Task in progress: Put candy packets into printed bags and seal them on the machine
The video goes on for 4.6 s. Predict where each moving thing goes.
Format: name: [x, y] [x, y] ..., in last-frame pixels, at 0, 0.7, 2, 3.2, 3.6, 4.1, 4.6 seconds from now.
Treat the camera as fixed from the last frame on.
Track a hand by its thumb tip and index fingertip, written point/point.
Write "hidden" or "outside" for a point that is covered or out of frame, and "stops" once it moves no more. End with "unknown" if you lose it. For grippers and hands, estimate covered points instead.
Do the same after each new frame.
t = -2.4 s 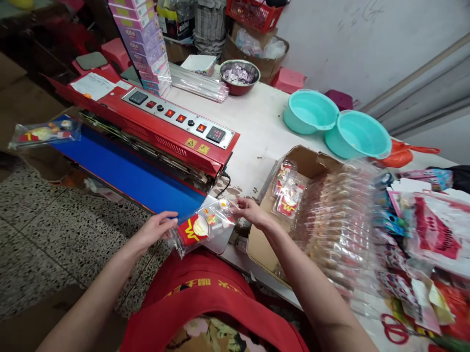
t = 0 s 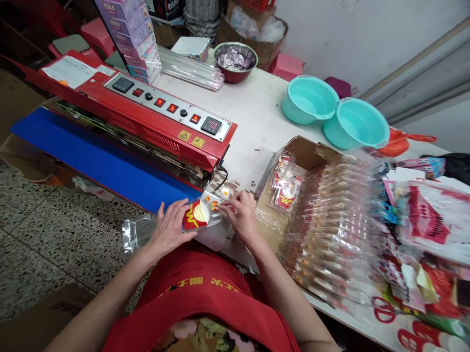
clear candy bag with red fries print: [203, 212] [205, 213] [203, 213] [203, 214] [204, 214] [207, 214] [198, 228]
left hand: [192, 230]/[191, 208] [190, 231]/[190, 209] [191, 230]/[194, 208] [192, 232]/[197, 207] [193, 221]/[206, 211] [199, 214]/[203, 214] [221, 197]/[222, 199]
right hand: [224, 203]/[223, 203] [228, 194]/[230, 187] [221, 195]/[223, 194] [216, 199]/[224, 190] [217, 196]/[223, 189] [226, 192]/[229, 188] [219, 206]/[216, 201]

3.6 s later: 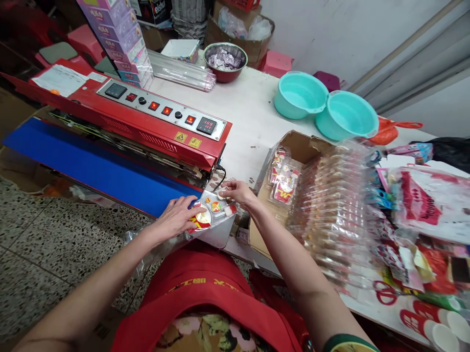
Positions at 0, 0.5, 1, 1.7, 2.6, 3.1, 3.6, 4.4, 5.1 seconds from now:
clear candy bag with red fries print: [206, 213] [209, 213] [201, 227] [208, 224] [160, 197] [114, 163] [114, 163] hidden hidden
clear candy bag with red fries print: [286, 184] [286, 184] [286, 184] [286, 184] [292, 171] [288, 175] [237, 219] [219, 215] [210, 225]
left hand: [196, 222]/[207, 210] [201, 214]/[204, 213] [221, 196]/[222, 198] [213, 186]/[209, 186] [157, 170]/[138, 163] [259, 197]/[247, 180] [238, 218]/[239, 201] [224, 210]/[215, 194] [215, 185]/[211, 185]
right hand: [217, 195]/[222, 187] [226, 190]/[228, 186] [220, 204]/[217, 200] [221, 197]/[225, 196] [279, 178]/[301, 176] [269, 195]/[309, 179] [264, 192]/[262, 185] [241, 187]/[244, 192] [224, 195]/[226, 195]

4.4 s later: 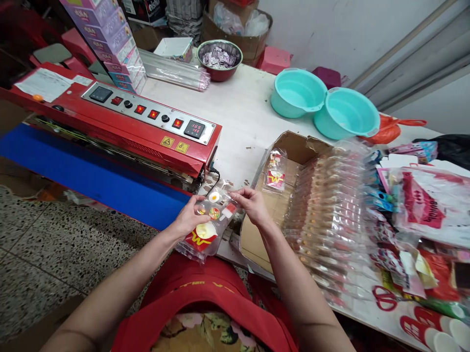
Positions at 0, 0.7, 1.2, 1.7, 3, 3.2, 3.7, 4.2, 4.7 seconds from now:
clear candy bag with red fries print: [207, 223] [195, 235] [176, 214] hidden hidden hidden hidden hidden hidden
clear candy bag with red fries print: [275, 171] [275, 171] [275, 171] [279, 164] [195, 217] stops
left hand: [213, 218]/[205, 200] [204, 191]/[200, 191] [178, 189]/[173, 185] unknown
right hand: [230, 194]/[234, 198] [211, 202]/[215, 201] [203, 179]/[210, 179] [268, 176]/[292, 171] [221, 210]/[227, 205] [219, 207]/[223, 202] [214, 213]/[221, 203] [212, 219]/[215, 208] [220, 217]/[220, 213]

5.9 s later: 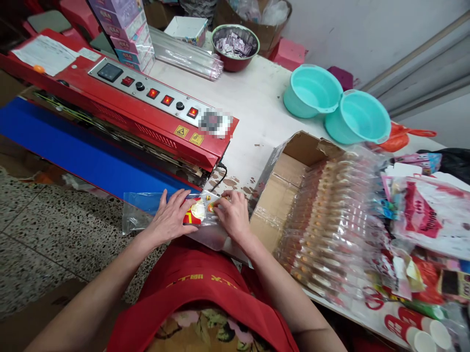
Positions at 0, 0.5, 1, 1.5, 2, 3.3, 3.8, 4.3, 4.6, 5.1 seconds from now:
clear candy bag with red fries print: [201, 210] [204, 208] [204, 208] [205, 207] [206, 209] [199, 227] [178, 206] hidden hidden hidden
clear candy bag with red fries print: hidden hidden hidden hidden hidden hidden hidden [339, 296] [345, 301] [323, 285]
left hand: [195, 226]/[197, 202] [204, 217]/[211, 201] [205, 203]/[212, 201] [201, 210]/[208, 209] [205, 210]/[207, 209] [209, 183]/[204, 184] [183, 175]/[177, 170] unknown
right hand: [216, 206]/[216, 203] [221, 214]/[233, 197] [221, 212]/[232, 194] [221, 209]/[231, 189] [223, 210]/[231, 187] [220, 195]/[224, 195] [213, 172]/[217, 174] [323, 304]/[345, 301] [360, 320]/[362, 319] [383, 275]/[375, 272]

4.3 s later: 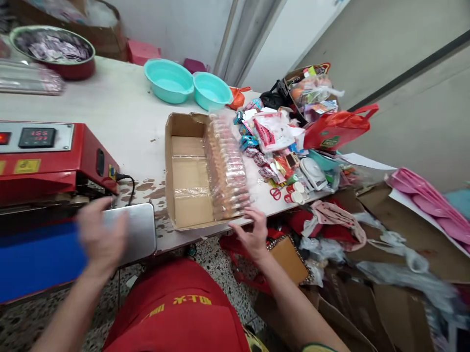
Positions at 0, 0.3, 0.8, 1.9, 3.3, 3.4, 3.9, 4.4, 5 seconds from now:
clear candy bag with red fries print: [232, 209] [239, 209] [186, 211] [90, 241] [95, 237] [101, 233] [107, 231] [113, 227] [113, 227]
right hand: [228, 221]/[236, 209] [255, 212]/[255, 211] [200, 180]/[206, 181] [121, 212]/[140, 212] [127, 238]/[98, 208] [131, 234]/[105, 205] [110, 225]/[115, 226] [144, 195]/[151, 192] [146, 204]/[145, 197]

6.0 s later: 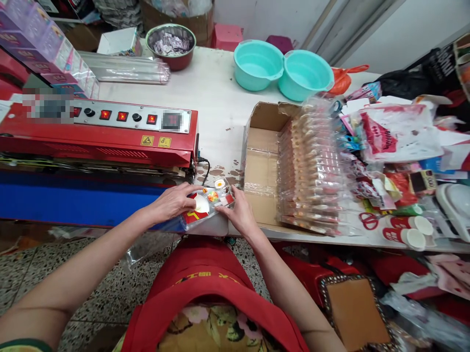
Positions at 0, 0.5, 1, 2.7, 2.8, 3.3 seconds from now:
clear candy bag with red fries print: [203, 204] [195, 212] [197, 224] [145, 210] [128, 203] hidden
left hand: [194, 207]/[194, 210] [211, 197]/[211, 197] [211, 185]/[208, 178] [144, 179]/[133, 171] [160, 179]/[144, 168] [335, 230]/[343, 228]
right hand: [217, 206]/[229, 184] [213, 209]/[217, 188] [220, 197]/[222, 199] [257, 201]/[260, 190] [293, 214]/[304, 202] [361, 247]/[365, 242]

